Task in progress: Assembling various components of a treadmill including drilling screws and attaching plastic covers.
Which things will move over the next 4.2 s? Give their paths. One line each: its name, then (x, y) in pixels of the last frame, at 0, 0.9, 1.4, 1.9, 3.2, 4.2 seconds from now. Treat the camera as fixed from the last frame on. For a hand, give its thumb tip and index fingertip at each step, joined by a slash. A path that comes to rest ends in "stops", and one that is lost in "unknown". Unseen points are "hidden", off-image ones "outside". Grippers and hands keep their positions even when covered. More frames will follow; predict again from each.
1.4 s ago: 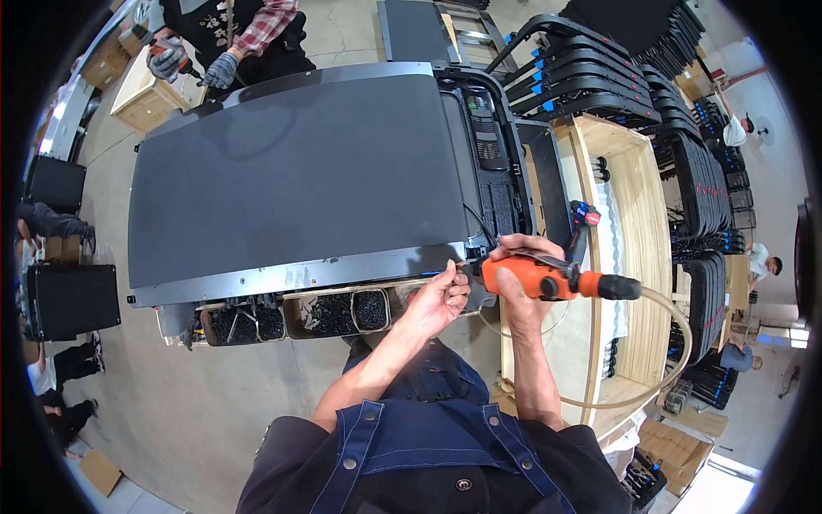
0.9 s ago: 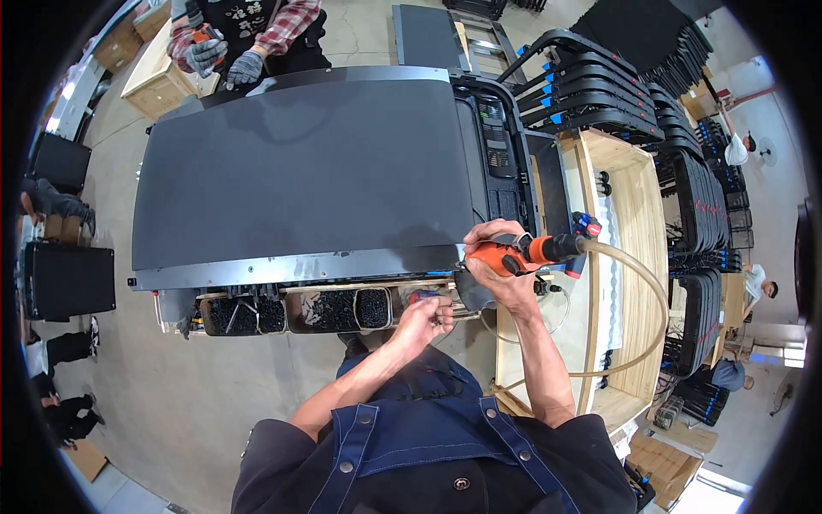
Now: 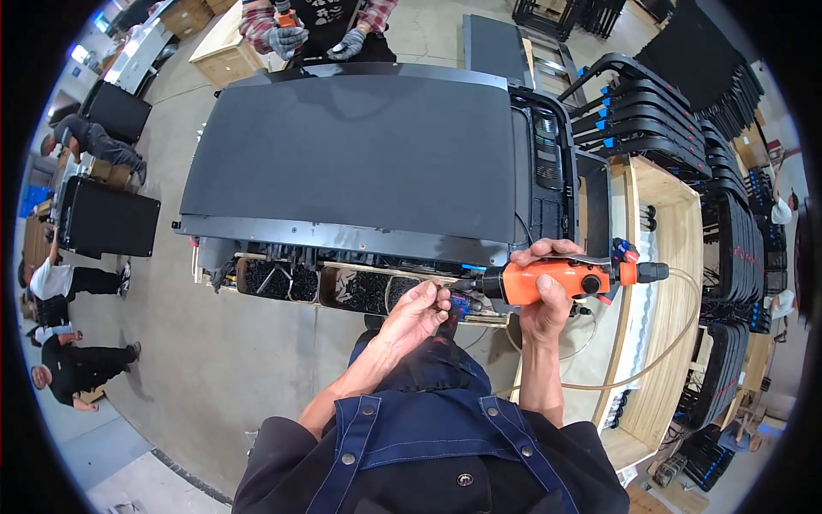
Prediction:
orange pneumatic screwdriver with air hose: (555, 280) (388, 245) (370, 231) (365, 226) (241, 239) (214, 215)
left hand: (429, 286)/(438, 285) (370, 244)/(379, 257) (357, 292)/(369, 292) (334, 288)/(350, 286) (264, 242)/(274, 244) (258, 276)/(277, 265)
right hand: (541, 281)/(559, 244) (350, 241)/(373, 212) (341, 235)/(358, 210) (335, 233)/(347, 199) (229, 244)/(245, 212) (209, 226)/(210, 201)

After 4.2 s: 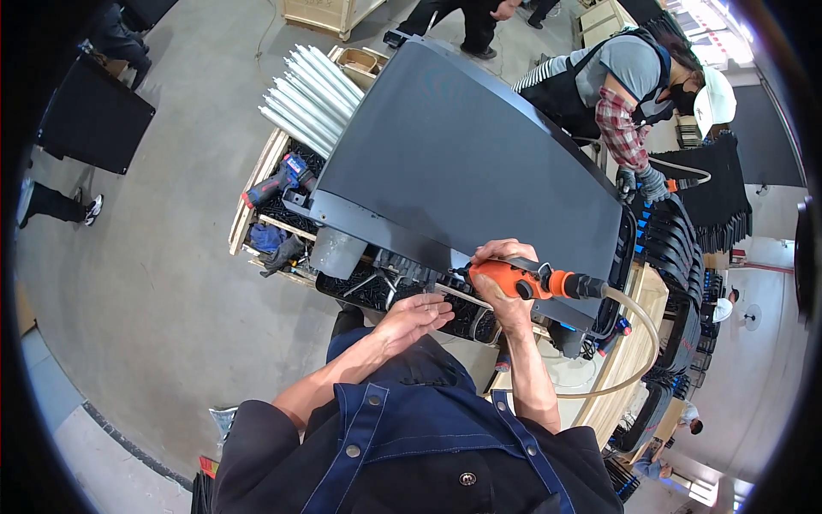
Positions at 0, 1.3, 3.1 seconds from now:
orange pneumatic screwdriver with air hose: (516, 279) (526, 276) (485, 305)
left hand: (437, 311)/(442, 297) (414, 293)/(412, 288) (385, 321)/(399, 301)
right hand: (474, 274)/(501, 252) (525, 271)/(530, 240) (454, 302)/(485, 275)

